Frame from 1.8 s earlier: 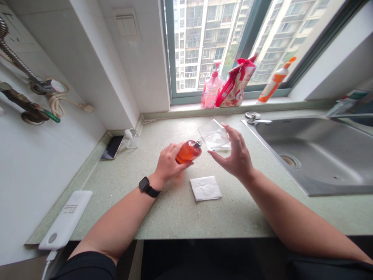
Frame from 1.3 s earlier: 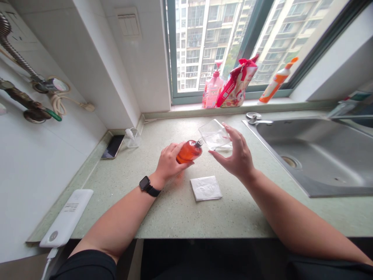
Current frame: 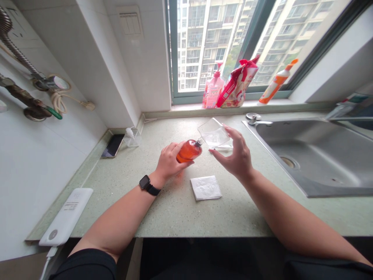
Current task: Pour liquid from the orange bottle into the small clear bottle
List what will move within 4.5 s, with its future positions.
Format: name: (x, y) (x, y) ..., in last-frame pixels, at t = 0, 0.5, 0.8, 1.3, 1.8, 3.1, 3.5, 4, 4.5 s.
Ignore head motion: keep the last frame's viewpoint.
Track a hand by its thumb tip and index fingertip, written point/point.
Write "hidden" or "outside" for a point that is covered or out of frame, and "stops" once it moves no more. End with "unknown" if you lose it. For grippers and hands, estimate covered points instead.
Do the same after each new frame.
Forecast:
orange bottle: (188, 151) (186, 152) (185, 151) (182, 148) (179, 146) (181, 147) stops
small clear square bottle: (213, 134) (209, 133) (204, 131) (195, 125) (189, 123) (188, 123) stops
left hand: (193, 162)/(187, 143) (191, 162)/(185, 146) (189, 161)/(182, 146) (186, 157)/(177, 145) (185, 155)/(175, 143) (188, 156)/(176, 142) stops
right hand: (211, 150)/(225, 128) (208, 148)/(219, 127) (204, 146)/(212, 123) (198, 140)/(199, 116) (194, 136)/(192, 114) (195, 136)/(192, 115) stops

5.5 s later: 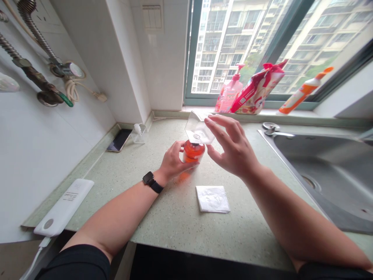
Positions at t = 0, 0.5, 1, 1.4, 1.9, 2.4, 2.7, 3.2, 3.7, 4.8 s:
orange bottle: (194, 152) (195, 152) (193, 151) (191, 150) (186, 146) (183, 143) stops
small clear square bottle: (200, 128) (200, 129) (203, 127) (206, 128) (208, 126) (205, 150) (205, 157) (206, 161) (205, 162) (197, 165)
white pump head with tube: hidden hidden hidden hidden hidden (241, 157) (241, 157) (241, 157) (241, 157) (230, 157)
left hand: (199, 163)/(189, 146) (200, 165)/(191, 148) (198, 163)/(189, 145) (197, 161)/(188, 144) (192, 154)/(182, 140) (187, 151)/(178, 137) (187, 150)/(176, 136) (204, 174)/(198, 150) (205, 176)/(196, 156) (203, 173)/(196, 155)
right hand: (210, 143)/(206, 120) (211, 143)/(206, 121) (210, 142)/(212, 113) (210, 143)/(211, 112) (209, 140)/(219, 115) (211, 157)/(211, 144) (212, 163)/(208, 150) (215, 168)/(207, 153) (241, 148)/(238, 143) (232, 159)/(228, 156)

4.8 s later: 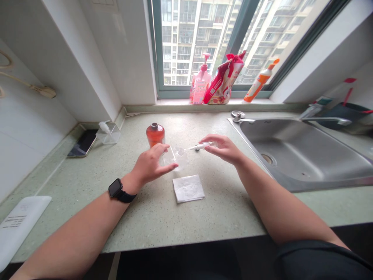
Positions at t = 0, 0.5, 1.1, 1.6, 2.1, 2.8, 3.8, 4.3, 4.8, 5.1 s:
small clear square bottle: (171, 159) (171, 160) (177, 163) (182, 164) (180, 160) (177, 159) (177, 163) (98, 139) (93, 154) (94, 153)
white pump head with tube: (200, 146) (196, 150) (190, 154) (186, 150) (184, 149) (181, 147) (186, 159) (101, 126) (92, 143) (93, 143)
left hand: (177, 165)/(170, 149) (181, 171)/(174, 150) (184, 173)/(178, 156) (180, 166)/(175, 155) (179, 165)/(173, 153) (176, 162)/(171, 151) (182, 180)/(178, 156) (112, 142)/(94, 133) (104, 153)/(87, 154) (101, 150)/(79, 149)
right hand: (202, 148)/(199, 146) (197, 157)/(194, 141) (192, 162)/(188, 141) (194, 158)/(188, 140) (198, 158)/(191, 136) (199, 149)/(195, 136) (185, 166)/(184, 159) (199, 144)/(192, 143) stops

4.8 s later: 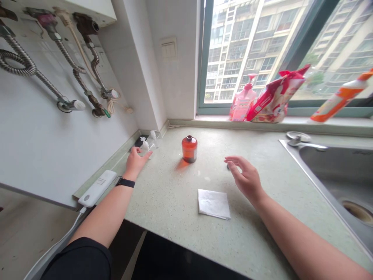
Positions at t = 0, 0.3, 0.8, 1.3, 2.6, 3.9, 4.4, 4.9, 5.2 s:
small black bottle cap: (228, 166) (228, 166) (228, 166) (230, 162) (189, 138) (188, 139) stops
left hand: (150, 152)/(140, 151) (149, 150)/(137, 146) (179, 144)/(171, 138) (193, 156)/(187, 144) (195, 160)/(190, 146) stops
right hand: (228, 162)/(225, 161) (229, 161)/(226, 160) (233, 162)/(233, 159) (230, 166)/(227, 162) (191, 140)/(192, 139) (197, 134)/(195, 135) (193, 139)/(192, 133) (192, 142)/(190, 138) (192, 143)/(190, 140)

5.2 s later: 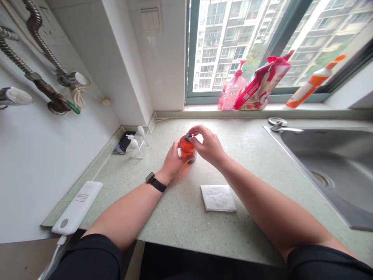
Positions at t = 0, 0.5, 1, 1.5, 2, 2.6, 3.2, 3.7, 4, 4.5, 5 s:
orange bottle: (188, 149) (167, 137) (158, 137) (154, 138) stops
small black bottle cap: (189, 137) (167, 127) (155, 126) (151, 126) stops
left hand: (193, 156)/(185, 142) (175, 143)/(162, 133) (163, 140)/(149, 127) (182, 148)/(177, 138) (174, 140)/(172, 135) (177, 142)/(180, 149) (184, 148)/(179, 158) (183, 148)/(180, 159) (184, 149)/(180, 160) (181, 147)/(181, 154) (157, 136)/(143, 123)
right hand: (191, 138)/(188, 135) (196, 135)/(191, 128) (196, 137)/(191, 128) (207, 138)/(203, 137) (217, 140)/(215, 140) (236, 120)/(233, 125) (219, 152)/(216, 158) (220, 152)/(217, 159) (219, 152)/(217, 158) (218, 154)/(216, 159) (217, 155)/(215, 160)

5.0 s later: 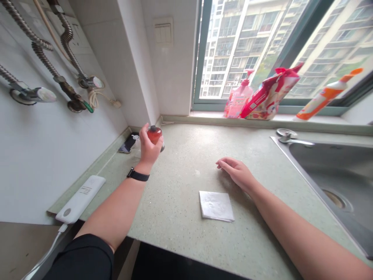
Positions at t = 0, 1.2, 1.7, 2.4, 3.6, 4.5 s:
orange bottle: (155, 138) (184, 153) stops
small black bottle cap: (153, 128) (184, 140) stops
left hand: (161, 138)/(148, 124) (186, 156)/(179, 139) (190, 157)/(182, 143) stops
right hand: (218, 161)/(216, 167) (217, 164)/(215, 167) (206, 142)/(204, 140) (181, 142)/(183, 141) (186, 143)/(186, 134) (184, 142)/(187, 137)

